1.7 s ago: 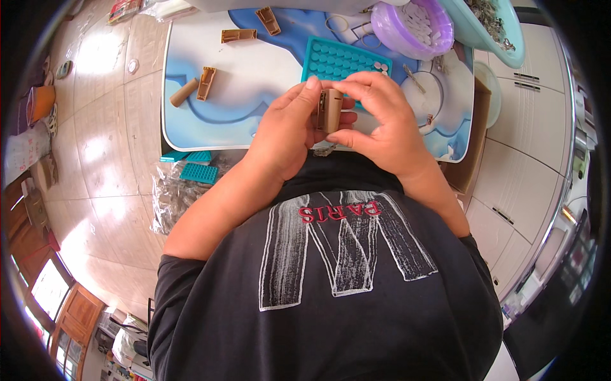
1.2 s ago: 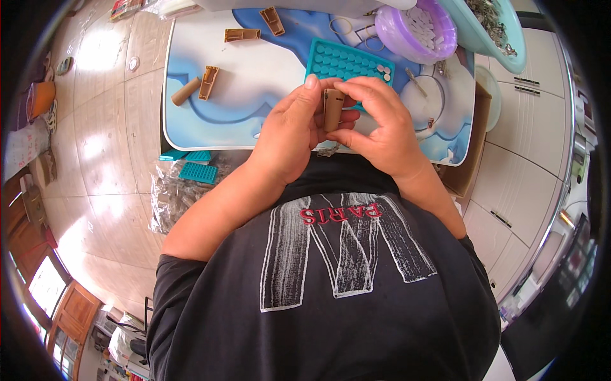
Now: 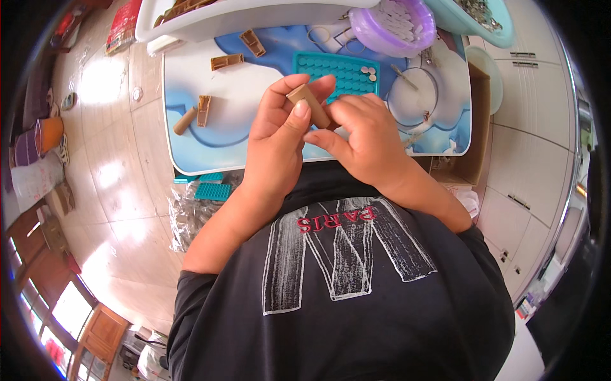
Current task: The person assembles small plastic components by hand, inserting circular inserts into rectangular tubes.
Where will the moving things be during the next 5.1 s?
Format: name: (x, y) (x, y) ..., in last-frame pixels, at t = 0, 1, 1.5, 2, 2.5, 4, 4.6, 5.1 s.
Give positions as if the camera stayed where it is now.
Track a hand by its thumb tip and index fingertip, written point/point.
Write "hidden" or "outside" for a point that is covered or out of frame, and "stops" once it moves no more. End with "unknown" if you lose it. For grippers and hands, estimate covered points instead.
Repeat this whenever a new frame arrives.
brown slotted plastic half-shell: (309, 106) (331, 112) (344, 112) (311, 117) (307, 116) (322, 123) stops
left hand: (302, 98)/(306, 76) (319, 116)/(333, 89) (333, 126)/(345, 96) (299, 98)/(311, 89) (294, 91)/(314, 86) (314, 101)/(328, 99) stops
right hand: (309, 137)/(336, 124) (323, 123)/(335, 119) (341, 116)/(335, 126) (400, 26)/(402, 22) (402, 11)/(402, 10) (346, 118)/(351, 106) stops

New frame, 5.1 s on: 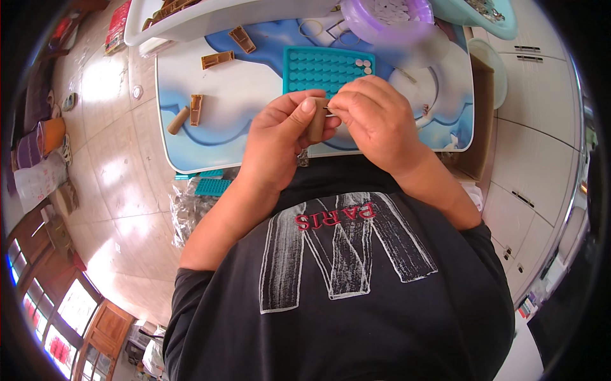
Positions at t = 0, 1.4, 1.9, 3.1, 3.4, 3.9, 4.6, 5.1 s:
brown plastic half-shell housing: (196, 110) (188, 75) (317, 112) (304, 120) (301, 122) (295, 123) (315, 119) (320, 122)
brown tapered plastic shell: (180, 119) (193, 64) (188, 67) stops
LED wire light bundle: (408, 137) (408, 137) (372, 155) (325, 155) (325, 153) (335, 137) (318, 144) (328, 148)
left hand: (308, 97)/(322, 98) (186, 72)/(183, 58) (340, 108)/(345, 104) (323, 111)/(330, 117) unknown
right hand: (340, 113)/(341, 104) (445, 110)/(445, 100) (385, 121)/(386, 108) (341, 105)/(338, 98) (343, 109)/(344, 98) (344, 105)/(349, 98) (326, 106)/(330, 103) (329, 104)/(333, 101)

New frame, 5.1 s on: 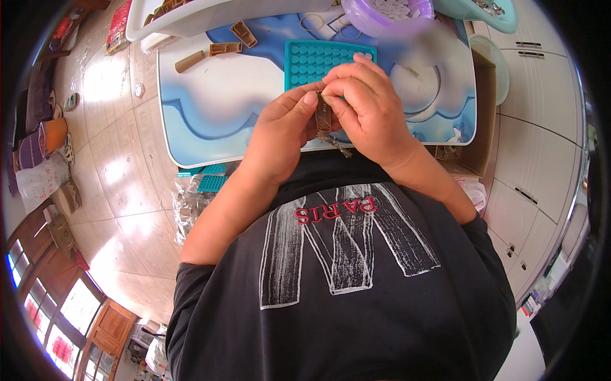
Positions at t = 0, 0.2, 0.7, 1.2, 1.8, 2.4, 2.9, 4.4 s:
brown plastic half-shell housing: (323, 114) (324, 120) (321, 121) (308, 102) (293, 89) (305, 97) (309, 106) (319, 103)
LED wire light bundle: (330, 140) (325, 149) (324, 148) (319, 127) (310, 137) (318, 140) (321, 150) (326, 149)
silver button battery: (369, 63) (369, 63) (369, 63) (369, 63) (369, 63) (369, 63) (369, 63) (321, 98)
left hand: (310, 90)/(331, 85) (316, 97)/(334, 94) (316, 97)/(330, 93) (296, 85)/(309, 80) (272, 73)/(288, 69) (286, 79)/(301, 74) (298, 88)/(311, 81) (310, 88)/(322, 86)
right hand: (331, 96)/(335, 93) (331, 94)/(336, 93) (333, 103)/(339, 95) (318, 133)/(336, 102) (333, 147)/(328, 141) (332, 138)/(333, 129) (322, 121)/(322, 111) (339, 92)/(343, 84)

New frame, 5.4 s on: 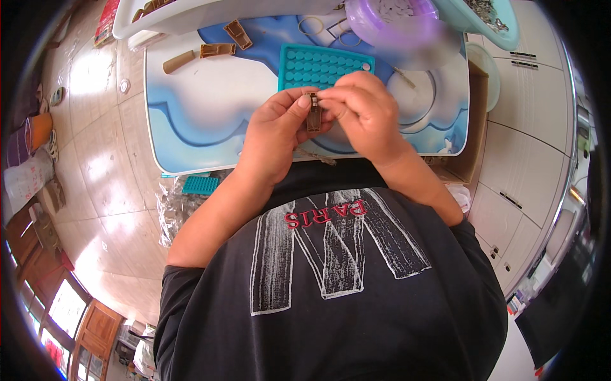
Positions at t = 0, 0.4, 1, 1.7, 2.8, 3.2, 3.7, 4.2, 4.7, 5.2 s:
brown plastic half-shell housing: (313, 112) (315, 111) (313, 113) (302, 113) (264, 109) (273, 107) (277, 109) (282, 109) (284, 113) (291, 111)
brown slotted plastic half-shell: hidden hidden hidden hidden hidden hidden outside (286, 109) (290, 112) (296, 106)
LED wire light bundle: (316, 156) (316, 156) (316, 157) (313, 160) (288, 153) (293, 152) (293, 155) (299, 153) stops
silver button battery: (314, 106) (316, 106) (315, 108) hidden (260, 105) (270, 103) (275, 105) hidden hidden hidden
silver button battery: (316, 100) (317, 101) (315, 103) hidden (261, 100) (272, 97) (275, 100) hidden hidden hidden
silver button battery: (366, 68) (368, 66) (317, 98) hidden (260, 95) (270, 92) (273, 96) hidden hidden hidden
left hand: (305, 94)/(318, 93) (306, 92)/(318, 92) (306, 96)/(319, 94) (294, 93)/(308, 92) (245, 92)/(268, 77) (253, 91)/(277, 79) (256, 94)/(282, 83) (271, 88)/(296, 81) (281, 93)/(304, 84) (306, 116)/(294, 83)
right hand: (328, 101)/(333, 95) (370, 69)/(374, 64) (327, 101)/(333, 95) (323, 105)/(318, 87) outside outside (293, 20)/outside (300, 128)/(286, 86) (301, 124)/(285, 86) (304, 106)/(298, 79)

